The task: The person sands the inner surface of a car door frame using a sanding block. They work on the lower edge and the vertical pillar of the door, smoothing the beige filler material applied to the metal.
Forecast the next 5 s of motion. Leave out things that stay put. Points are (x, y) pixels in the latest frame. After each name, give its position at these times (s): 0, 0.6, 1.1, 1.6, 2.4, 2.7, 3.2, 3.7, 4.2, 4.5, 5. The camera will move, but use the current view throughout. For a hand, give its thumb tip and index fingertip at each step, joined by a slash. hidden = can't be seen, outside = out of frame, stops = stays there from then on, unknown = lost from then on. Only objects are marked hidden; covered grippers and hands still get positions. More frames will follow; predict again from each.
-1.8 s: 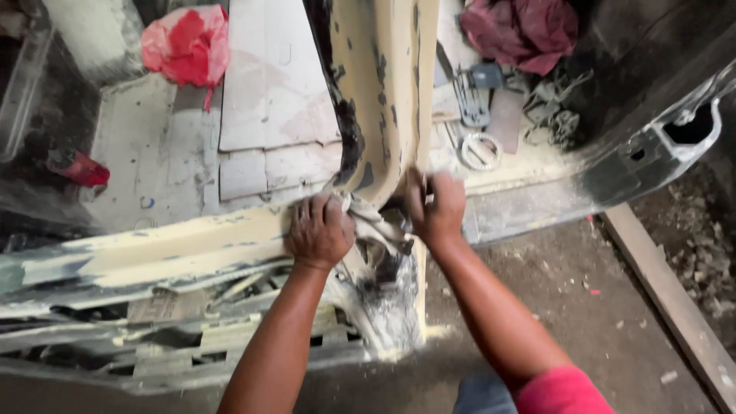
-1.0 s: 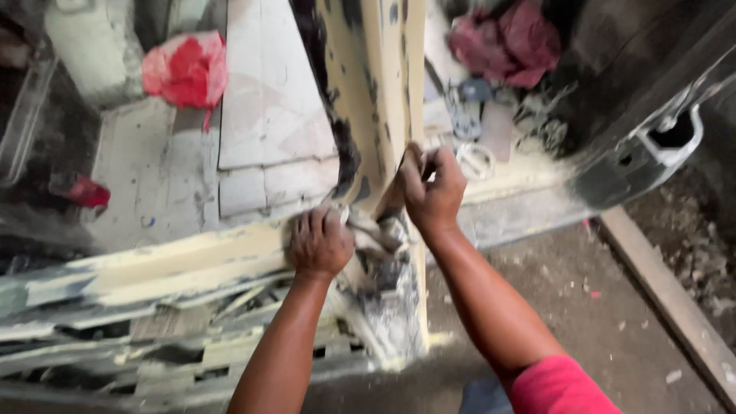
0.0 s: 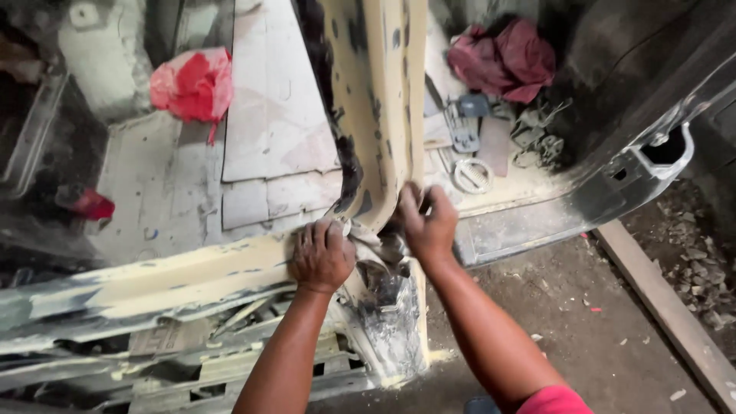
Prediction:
reddish-brown sanding block: (411, 195) (407, 199) (413, 176) (409, 180) (406, 185) (406, 191) (399, 210) (427, 244) (440, 255) (426, 255) (390, 204)
dusty off-white rag: (363, 244) (362, 244) (367, 244) (368, 248) (366, 245) (366, 249) (358, 248) (354, 236) (344, 206) (387, 199) (358, 248)
left hand: (344, 237)/(338, 223) (342, 239)/(335, 225) (342, 238)/(335, 224) (342, 241)/(335, 226) (340, 238)/(333, 224) (340, 241)/(334, 225) (337, 241)/(331, 227) (334, 223)/(324, 214) (400, 225)/(393, 218) (401, 218)/(399, 211) (330, 232)/(326, 226)
right hand: (405, 183)/(419, 199) (403, 184)/(419, 198) (405, 188)/(421, 202) (406, 178)/(420, 194) (402, 182)/(421, 195) (400, 183)/(419, 197) (394, 192)/(409, 201) (427, 233)/(441, 248) (437, 247)/(442, 252) (426, 247)/(439, 260) (389, 200)/(397, 204)

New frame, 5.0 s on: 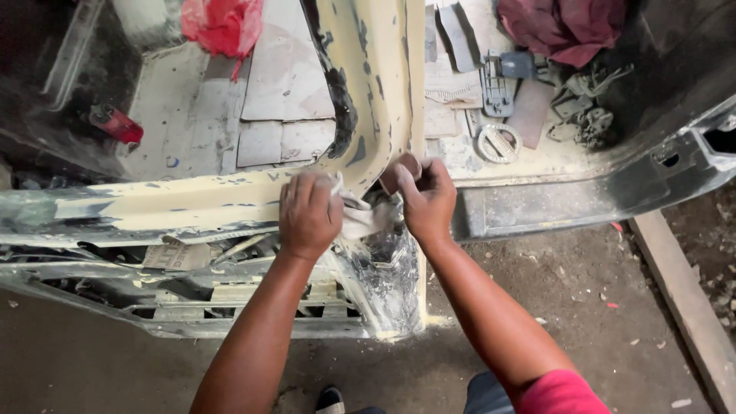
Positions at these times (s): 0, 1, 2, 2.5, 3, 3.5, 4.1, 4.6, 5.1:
reddish-brown sanding block: (401, 173) (416, 159) (421, 168) (417, 158) (403, 176) (407, 170) (418, 161) (419, 160) (403, 177)
left hand: (337, 194)/(333, 187) (343, 190)/(336, 176) (346, 183)/(340, 171) (347, 184)/(344, 172) stops
right hand: (400, 169)/(409, 174) (406, 159)/(427, 173) (408, 165)/(423, 181) (406, 157)/(423, 171) (398, 172)/(417, 185) (397, 168)/(415, 179) (412, 158)/(430, 174) (407, 159)/(426, 172) (396, 175)/(416, 182)

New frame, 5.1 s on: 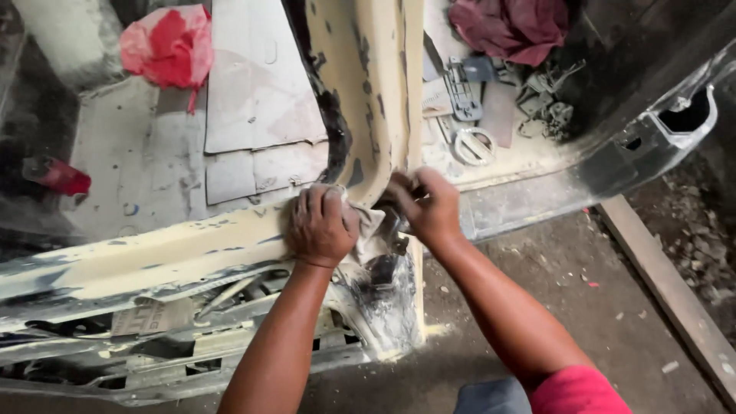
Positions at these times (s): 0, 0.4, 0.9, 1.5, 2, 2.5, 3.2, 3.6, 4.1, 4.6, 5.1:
reddish-brown sanding block: (400, 186) (411, 168) (414, 169) (403, 185) (417, 166) (408, 175) (422, 192) (437, 235) (441, 245) (422, 258) (404, 258)
dusty off-white rag: (369, 229) (370, 223) (370, 231) (371, 223) (375, 229) (371, 232) (373, 228) (406, 176) (408, 237) (399, 265) (419, 212)
left hand: (351, 204)/(343, 195) (346, 202)/(340, 191) (347, 200)/(340, 192) (348, 203)/(340, 193) (348, 203)/(341, 194) (346, 200)/(340, 192) (346, 201)/(339, 191) (411, 180)/(410, 171) (410, 249)/(409, 236) (417, 267)/(415, 253) (403, 267)/(399, 247)
right hand: (393, 185)/(415, 190) (400, 167)/(422, 178) (406, 164)/(428, 177) (395, 185)/(414, 193) (407, 166)/(431, 178) (398, 178)/(418, 187) (410, 194)/(423, 200) (425, 236)/(434, 237) (437, 248)/(431, 226) (423, 269)/(414, 261) (428, 213)/(427, 201)

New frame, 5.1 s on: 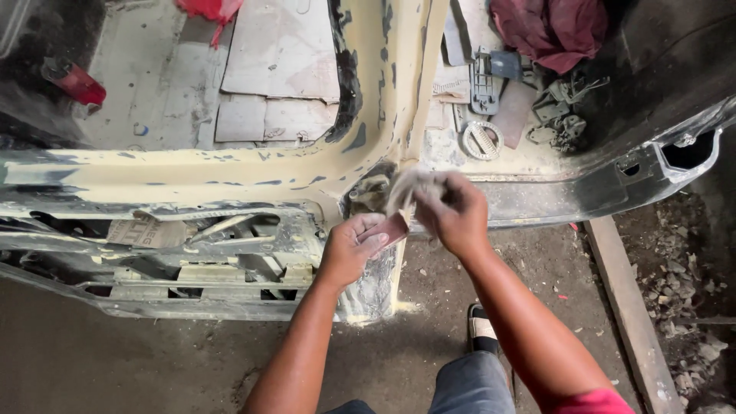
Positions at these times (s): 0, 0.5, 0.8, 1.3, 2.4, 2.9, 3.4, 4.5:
reddish-brown sanding block: (389, 231) (358, 229) (358, 225) (377, 167) (379, 157) (378, 164) (388, 138) (384, 137)
dusty off-white rag: (412, 190) (390, 177) (386, 179) (394, 201) stops
left hand: (386, 239)/(387, 220) (356, 238)/(358, 237) (355, 226)/(349, 227) (373, 172)/(369, 178) (379, 161)/(373, 168) (378, 162)/(372, 164) (384, 152)/(380, 159) (389, 141)/(379, 153)
right hand: (420, 193)/(421, 182) (396, 176)/(393, 154) (403, 147)/(412, 148) (407, 206)/(405, 197) (396, 219)/(386, 201) (383, 232)/(380, 212) stops

